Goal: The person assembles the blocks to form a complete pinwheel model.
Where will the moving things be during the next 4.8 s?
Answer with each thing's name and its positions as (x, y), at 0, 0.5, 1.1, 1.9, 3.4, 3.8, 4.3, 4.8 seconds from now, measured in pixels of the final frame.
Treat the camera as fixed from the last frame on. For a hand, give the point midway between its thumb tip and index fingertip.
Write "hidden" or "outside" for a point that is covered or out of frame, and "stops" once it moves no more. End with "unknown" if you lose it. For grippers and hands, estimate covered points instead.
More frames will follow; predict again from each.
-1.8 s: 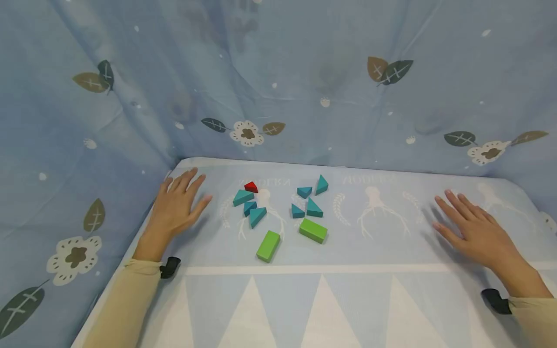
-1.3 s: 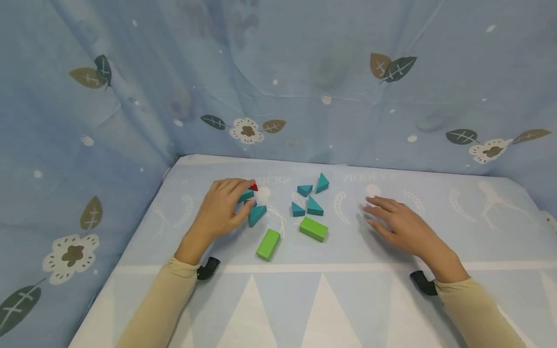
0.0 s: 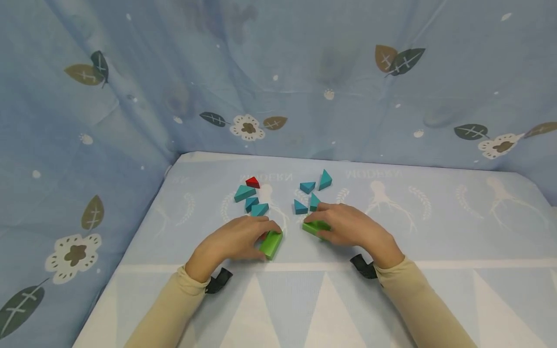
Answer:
green rectangular block: (272, 245) (275, 236) (278, 229) (281, 226) (284, 217) stops
green rectangular block: (315, 228) (315, 231) (314, 233) (306, 237) (282, 246) stops
left hand: (271, 249) (275, 241) (275, 238) (276, 236) (273, 225) stops
right hand: (311, 231) (311, 234) (310, 235) (302, 242) (281, 253) (278, 253) stops

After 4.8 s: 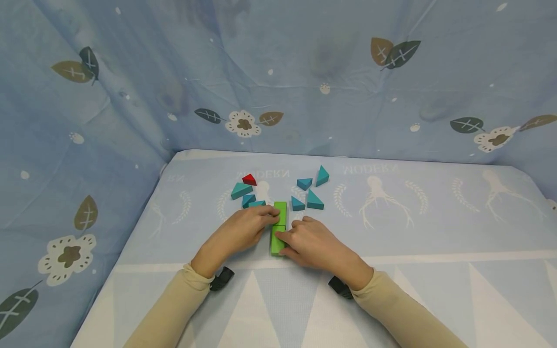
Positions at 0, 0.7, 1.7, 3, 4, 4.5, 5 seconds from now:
left hand: (271, 223) (277, 233) (276, 242) (281, 241) (281, 246) stops
right hand: (276, 246) (299, 210) (295, 214) stops

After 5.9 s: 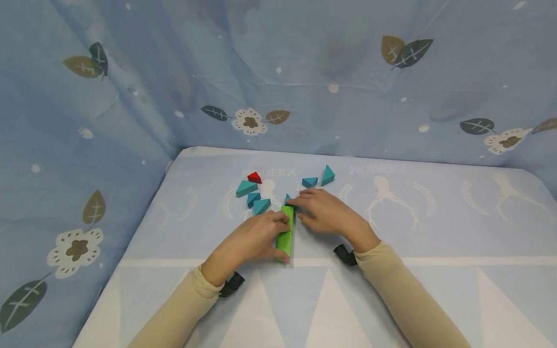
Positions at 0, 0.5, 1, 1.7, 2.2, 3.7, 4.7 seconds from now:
large teal triangular block: hidden hidden hidden hidden hidden (312, 198) (298, 197)
right hand: (291, 210) (290, 209) (291, 209) (290, 210) (290, 209) (314, 203) (303, 206)

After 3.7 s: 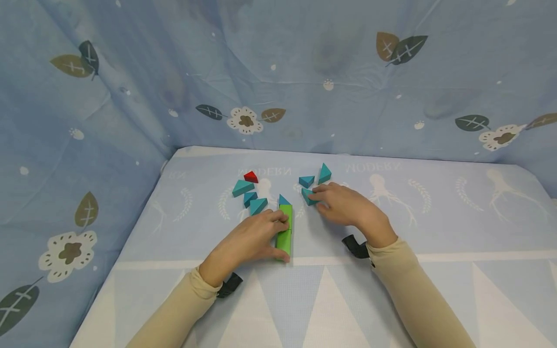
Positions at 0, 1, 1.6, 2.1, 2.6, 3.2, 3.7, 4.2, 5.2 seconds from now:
large teal triangular block: (309, 196) (294, 196) (290, 194) (288, 192) (289, 194) (290, 196) (289, 196) (289, 197) (294, 199)
right hand: (311, 201) (299, 204) (290, 204) (284, 208) (290, 203) (296, 204) (295, 205) (294, 206) (298, 196)

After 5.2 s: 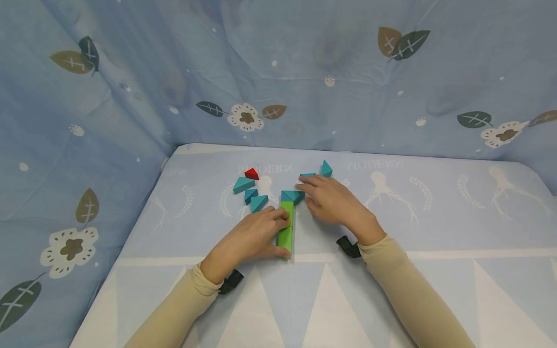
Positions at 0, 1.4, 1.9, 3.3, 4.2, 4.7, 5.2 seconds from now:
small blue triangular block: (306, 176) (294, 182) (293, 183) (289, 187) stops
right hand: (299, 193) (300, 191) (298, 190) (294, 195) (294, 195) (288, 201) (293, 196)

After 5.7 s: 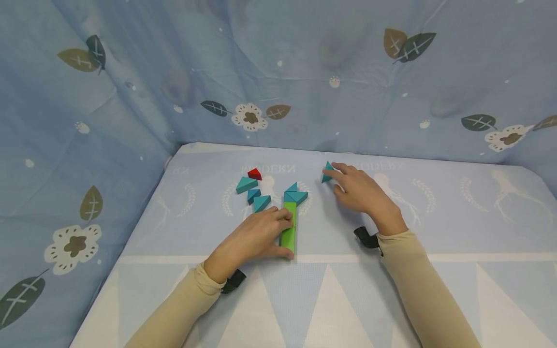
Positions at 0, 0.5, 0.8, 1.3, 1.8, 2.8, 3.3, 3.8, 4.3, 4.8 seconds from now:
large teal triangular block: (327, 172) (327, 171) (324, 169) (317, 171) (315, 170) (303, 167) (297, 172) (291, 178) stops
right hand: (327, 179) (326, 182) (323, 184) (315, 186) (312, 185) (304, 180) (301, 179) (295, 186) (292, 188) (292, 190)

